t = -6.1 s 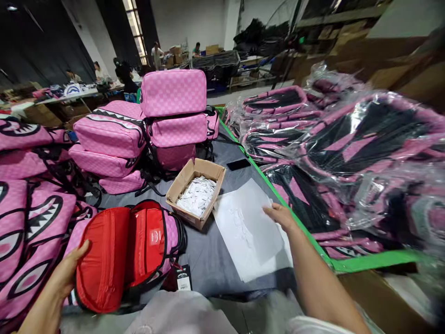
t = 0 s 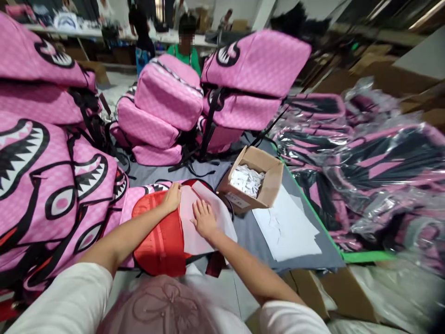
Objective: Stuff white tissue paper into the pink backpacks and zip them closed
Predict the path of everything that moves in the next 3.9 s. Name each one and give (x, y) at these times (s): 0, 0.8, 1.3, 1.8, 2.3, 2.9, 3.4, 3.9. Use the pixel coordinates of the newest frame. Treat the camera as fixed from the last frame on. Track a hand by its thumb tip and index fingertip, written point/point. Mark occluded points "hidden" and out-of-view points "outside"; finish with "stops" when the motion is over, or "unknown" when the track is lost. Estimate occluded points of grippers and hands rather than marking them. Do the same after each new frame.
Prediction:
white tissue paper sheet: (205, 218) (214, 220) (211, 224) (200, 209) (215, 218) (210, 217) (205, 214) (199, 212)
left hand: (179, 194)/(182, 191) (188, 226)/(191, 225) (196, 193)/(195, 190) (187, 219)/(187, 223) stops
right hand: (191, 225)/(193, 209) (199, 224)/(199, 209) (198, 228)/(195, 212) (184, 223)/(182, 211) (194, 237)/(186, 220) (192, 241)/(183, 226) unknown

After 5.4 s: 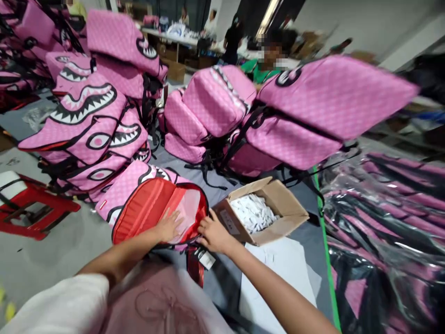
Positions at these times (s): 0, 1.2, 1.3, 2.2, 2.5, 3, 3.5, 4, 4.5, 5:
pink shark backpack with red lining: (153, 206) (155, 208) (154, 208) (151, 205) (153, 205) (174, 194) (175, 198) (160, 212) (150, 198) (144, 193)
white tissue paper sheet: (186, 210) (188, 219) (189, 217) (189, 214) (188, 215) (193, 213) (194, 210) (188, 212) (179, 214) (165, 204)
left hand: (181, 235)/(185, 220) (196, 224)/(199, 212) (196, 222)/(199, 210) (185, 246)/(195, 226) (185, 243)/(196, 227) (190, 225)/(197, 215) (199, 216)/(199, 206) (165, 235)/(166, 202) (136, 195)/(145, 194) (136, 194)/(147, 195)
right hand: (195, 241)/(197, 236) (194, 237)/(198, 238) (194, 236)/(199, 239) (197, 236)/(202, 238) (196, 234)/(200, 237) (199, 235)/(201, 225) (205, 235)/(208, 229) (186, 229)/(183, 222) (181, 219)/(180, 215) (140, 214)/(140, 213)

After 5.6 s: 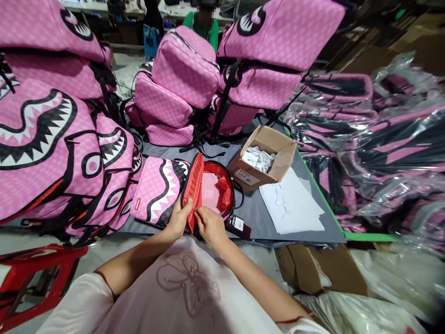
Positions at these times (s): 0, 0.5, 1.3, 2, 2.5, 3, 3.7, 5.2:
pink shark backpack with red lining: (181, 193) (185, 193) (186, 195) (189, 194) (189, 196) (185, 198) (188, 197) (195, 187)
left hand: (191, 199)/(191, 191) (213, 209)/(211, 189) (190, 233)/(189, 208) (187, 233)/(190, 207) (189, 229)/(187, 205) (187, 229)/(188, 206) (175, 218)/(185, 206) (181, 169)/(178, 167)
right hand: (197, 216)/(194, 220) (225, 219)/(225, 225) (198, 222)/(203, 222) (211, 220)/(213, 220) (242, 214)/(247, 213) (197, 231)/(197, 227) (263, 202)/(256, 207) (207, 143)/(210, 152)

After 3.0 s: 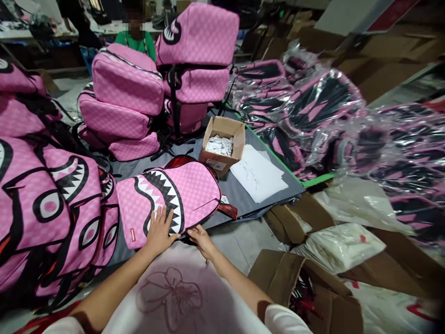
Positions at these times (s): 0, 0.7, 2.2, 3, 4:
pink shark backpack with red lining: (168, 202) (170, 200) (167, 188) (130, 188) (127, 201)
left hand: (179, 230)/(173, 208) (166, 225)/(171, 209) (144, 176)/(143, 174) (91, 128)/(103, 133) (139, 141)/(133, 138)
right hand: (188, 229)/(188, 225) (233, 180)/(230, 187) (167, 144)/(173, 151) (176, 141)/(165, 139) (137, 135)/(137, 141)

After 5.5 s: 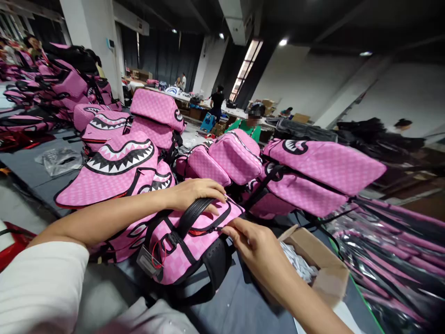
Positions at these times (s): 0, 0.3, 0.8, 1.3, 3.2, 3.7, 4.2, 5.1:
pink shark backpack with red lining: (191, 241) (197, 242) (208, 248) (182, 223) (234, 242) (253, 214) (344, 73) (214, 126)
left hand: (219, 212)/(225, 206) (235, 204)/(234, 202) (240, 204)/(234, 205) (197, 172)/(193, 173) (287, 115)/(246, 134) (268, 102)/(252, 114) (305, 128)/(321, 105) (172, 166)/(168, 150)
right hand: (227, 225)/(233, 240) (215, 239)/(231, 258) (223, 247)/(227, 261) (275, 279)/(267, 271) unknown

